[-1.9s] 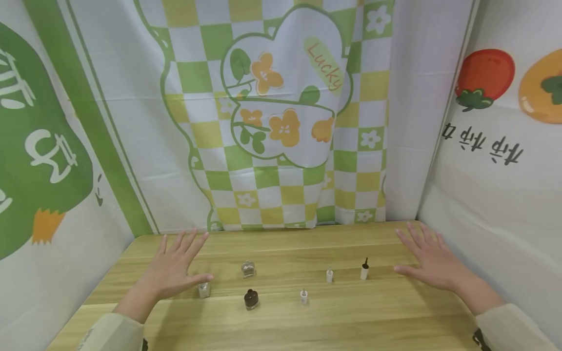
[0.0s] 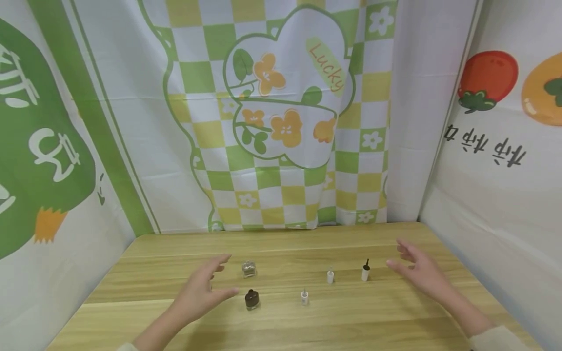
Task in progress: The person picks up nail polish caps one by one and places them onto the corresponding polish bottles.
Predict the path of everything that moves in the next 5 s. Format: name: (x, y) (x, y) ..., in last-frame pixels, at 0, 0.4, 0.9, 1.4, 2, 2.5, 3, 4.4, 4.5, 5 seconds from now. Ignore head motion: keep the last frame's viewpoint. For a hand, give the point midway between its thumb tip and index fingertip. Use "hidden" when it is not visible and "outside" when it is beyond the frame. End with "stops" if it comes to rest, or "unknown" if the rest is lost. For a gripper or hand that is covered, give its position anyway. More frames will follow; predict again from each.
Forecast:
dark red nail polish bottle: (252, 300) (252, 300) (252, 300) (252, 300) (252, 298) (252, 299) (253, 298) (252, 293) (252, 292) (259, 291)
left hand: (230, 269) (239, 280) (244, 289) (245, 292) (246, 293) (246, 296) (246, 296) (245, 290) (246, 289) (253, 286)
right hand: (383, 246) (376, 255) (367, 264) (359, 267) (355, 266) (354, 269) (354, 271) (354, 266) (352, 266) (344, 267)

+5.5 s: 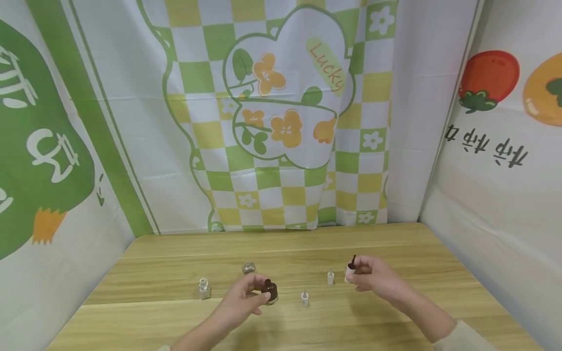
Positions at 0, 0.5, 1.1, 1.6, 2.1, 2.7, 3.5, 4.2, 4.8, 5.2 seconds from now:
dark red nail polish bottle: (270, 292) (279, 291) (286, 293) (289, 294) (290, 294) (292, 296) (293, 298) (294, 300) stops
white cap with dark red brush: (350, 273) (335, 280) (326, 287) (328, 288) (329, 288) (329, 290) (326, 289) (320, 287) (315, 286) (312, 286)
left hand: (264, 286) (275, 285) (283, 289) (286, 291) (287, 292) (288, 293) (289, 295) (291, 298) stops
right hand: (338, 272) (323, 278) (313, 288) (312, 288) (312, 288) (312, 291) (312, 290) (306, 289) (302, 287) (300, 288)

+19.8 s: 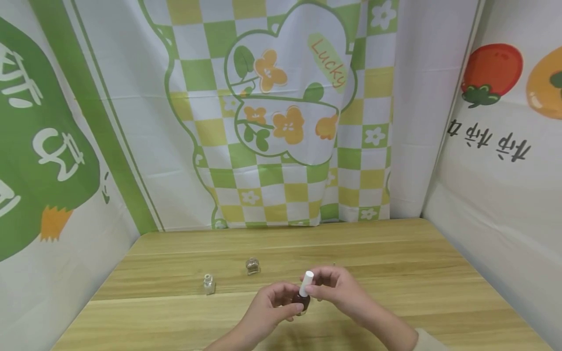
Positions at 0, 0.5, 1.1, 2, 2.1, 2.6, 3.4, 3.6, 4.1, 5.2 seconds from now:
dark red nail polish bottle: (302, 302) (302, 302) (302, 302) (302, 302) (302, 302) (302, 301) (310, 293) (312, 291) (324, 287) (362, 276)
white cap with dark red brush: (306, 282) (307, 282) (306, 282) (307, 283) (307, 283) (308, 280) (314, 274) (318, 272) (330, 269) (367, 259)
right hand: (297, 283) (297, 285) (294, 282) (295, 285) (296, 285) (296, 282) (301, 275) (305, 274) (317, 270) (353, 260)

